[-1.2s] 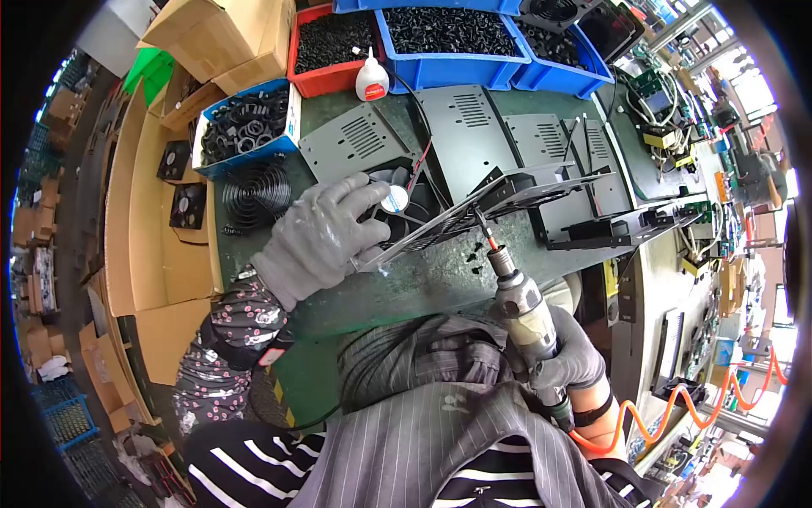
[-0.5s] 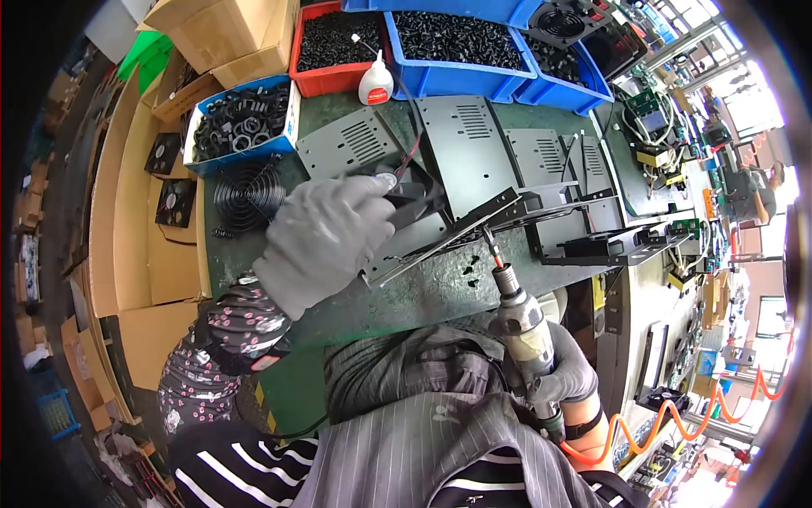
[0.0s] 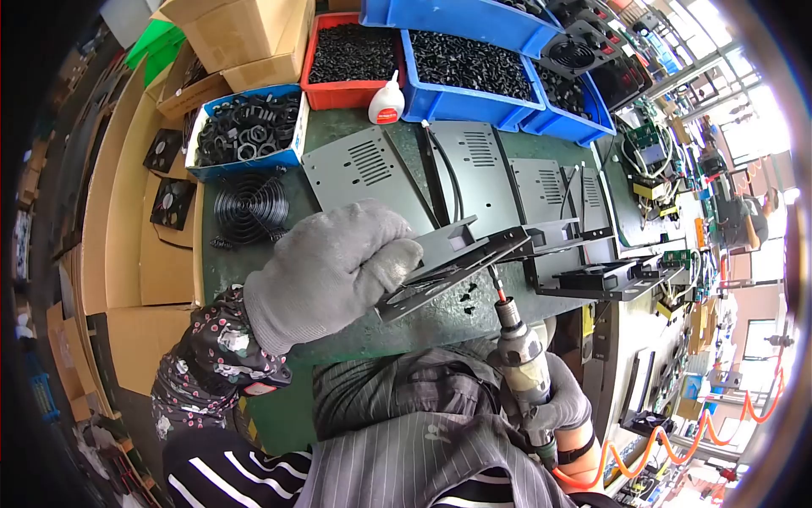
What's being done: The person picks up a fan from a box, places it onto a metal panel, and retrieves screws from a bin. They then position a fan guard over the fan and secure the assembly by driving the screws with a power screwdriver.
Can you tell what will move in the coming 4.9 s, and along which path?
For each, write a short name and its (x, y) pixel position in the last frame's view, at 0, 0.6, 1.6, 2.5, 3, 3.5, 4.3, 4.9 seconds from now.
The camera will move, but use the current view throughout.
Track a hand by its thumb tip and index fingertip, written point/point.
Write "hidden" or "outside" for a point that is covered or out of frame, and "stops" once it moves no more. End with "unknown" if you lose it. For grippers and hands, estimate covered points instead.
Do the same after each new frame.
power screwdriver: (523, 364) (523, 366) (501, 381) (503, 392) (506, 390) (503, 391) (533, 373) (530, 366)
grey metal panel with fan and guard: (441, 264) (444, 269) (461, 295) stops
left hand: (415, 252)/(404, 243) (422, 269)/(413, 250) (409, 327)/(416, 294) (441, 381)/(396, 342) (443, 344)/(427, 330) (434, 392)/(425, 403) (411, 324)/(422, 295) (478, 295)/(482, 279)
right hand: (527, 429)/(500, 375) (538, 430)/(490, 361) (504, 418)/(473, 370) (519, 420)/(493, 377) (514, 418)/(487, 374) (513, 424)/(485, 379) (529, 408)/(514, 369) (526, 403)/(509, 351)

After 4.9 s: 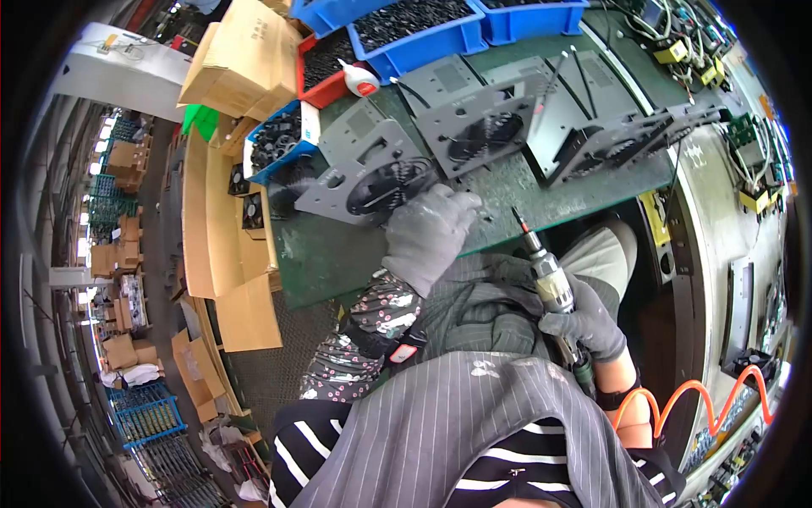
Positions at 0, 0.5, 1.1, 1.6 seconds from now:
power screwdriver: (553, 287) (557, 307) (498, 361) (505, 363)
left hand: (475, 217)/(475, 202) (448, 246)/(454, 234) (422, 271)/(446, 269) (436, 294)/(444, 296)
right hand: (544, 327)/(536, 276) (541, 353)/(543, 310) (501, 421)/(490, 346) (514, 424)/(505, 350)

